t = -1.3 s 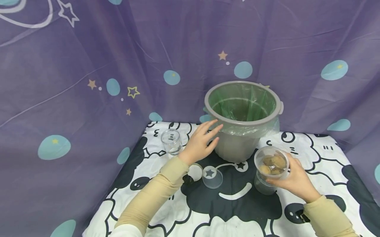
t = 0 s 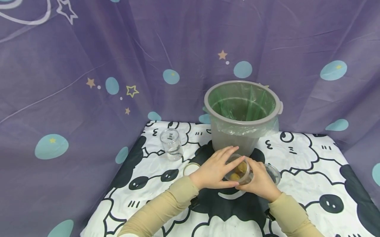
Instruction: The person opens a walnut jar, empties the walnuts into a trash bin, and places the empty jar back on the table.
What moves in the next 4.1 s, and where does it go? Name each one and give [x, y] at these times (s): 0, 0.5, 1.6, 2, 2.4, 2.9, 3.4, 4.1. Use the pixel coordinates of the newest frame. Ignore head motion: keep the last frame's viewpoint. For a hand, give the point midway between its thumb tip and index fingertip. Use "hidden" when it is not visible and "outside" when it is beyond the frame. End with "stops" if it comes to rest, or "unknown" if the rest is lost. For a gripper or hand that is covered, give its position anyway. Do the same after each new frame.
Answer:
left hand: [236, 171] [237, 175] [236, 172] [236, 172] [236, 161] [235, 163] [229, 174] [232, 167]
right hand: [234, 172] [230, 173] [228, 171] [229, 172] [228, 167] [230, 168] [230, 170] [228, 171]

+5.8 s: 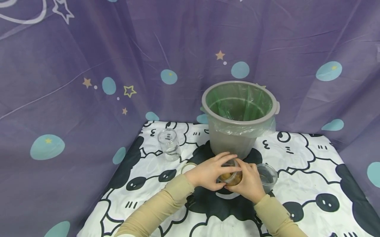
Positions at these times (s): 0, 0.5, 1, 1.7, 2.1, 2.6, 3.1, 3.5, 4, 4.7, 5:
clear plastic jar: [232, 173] [232, 175] [233, 174] [232, 174] [232, 174] [232, 175] [232, 176] [233, 175] [234, 173] [238, 168] [244, 164]
bunch of walnuts: [230, 175] [229, 175] [230, 173] [230, 175] [230, 176] [229, 176] [229, 177] [229, 176] [231, 175] [236, 169] [242, 163]
left hand: [229, 176] [230, 175] [231, 167] [230, 178] [226, 178] [225, 177] [227, 175] [228, 173] [227, 169] [224, 168] [221, 167]
right hand: [226, 173] [226, 174] [226, 173] [227, 174] [227, 174] [226, 175] [226, 176] [226, 176] [228, 175] [234, 170] [239, 165]

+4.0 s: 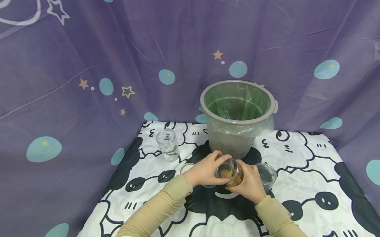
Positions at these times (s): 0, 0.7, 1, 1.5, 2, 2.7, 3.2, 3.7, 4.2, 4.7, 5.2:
clear plastic jar: [233, 173] [237, 168] [243, 163] [256, 158] [265, 158] [270, 157] stops
clear plastic jar lid: [226, 170] [222, 167] [221, 167] [220, 168] [228, 173] [233, 176] [232, 177] [232, 178] stops
bunch of walnuts: [230, 174] [235, 168] [241, 163] [252, 158] [261, 157] [266, 157] stops
left hand: [226, 169] [223, 168] [220, 167] [218, 168] [224, 172] [230, 176] [230, 176] [229, 176] [228, 178] stops
right hand: [227, 175] [233, 170] [237, 165] [251, 160] [259, 159] [264, 157] stops

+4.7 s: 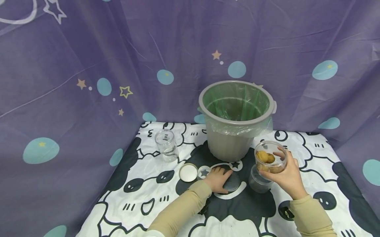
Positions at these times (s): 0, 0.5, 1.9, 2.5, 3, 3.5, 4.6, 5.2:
clear plastic jar: [271, 157] [270, 158] [273, 161] [273, 161] [274, 161] [273, 161] [286, 133] [287, 107]
bunch of walnuts: [266, 157] [266, 158] [268, 160] [269, 160] [269, 160] [268, 160] [280, 134] [287, 113]
left hand: [226, 181] [226, 181] [208, 150] [199, 128] [206, 116] [218, 115] [222, 118] [222, 118]
right hand: [265, 159] [264, 159] [267, 161] [268, 161] [267, 161] [266, 162] [278, 137] [282, 111]

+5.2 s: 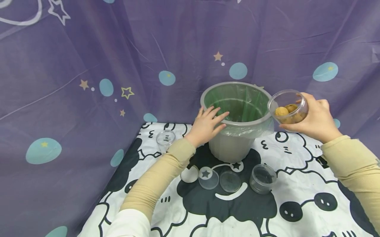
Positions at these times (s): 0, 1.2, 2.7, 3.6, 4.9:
clear plastic jar: [289, 108] [270, 99] [261, 102] [261, 103] [285, 98]
bunch of walnuts: [289, 114] [273, 105] [256, 110] hidden hidden
right hand: [284, 113] [268, 101] [259, 101] [261, 100] [283, 100]

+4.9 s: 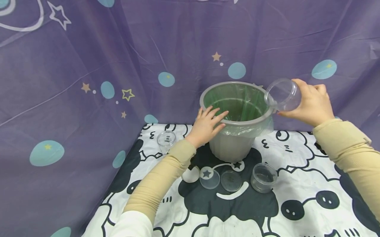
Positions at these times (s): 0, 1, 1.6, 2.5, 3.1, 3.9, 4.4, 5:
clear plastic jar: [283, 95] [290, 118] [295, 136] [296, 153] [294, 157] [289, 158] [291, 161] [294, 162]
right hand: [281, 98] [286, 121] [290, 137] [294, 153] [293, 157] [288, 159] [289, 162] [292, 163]

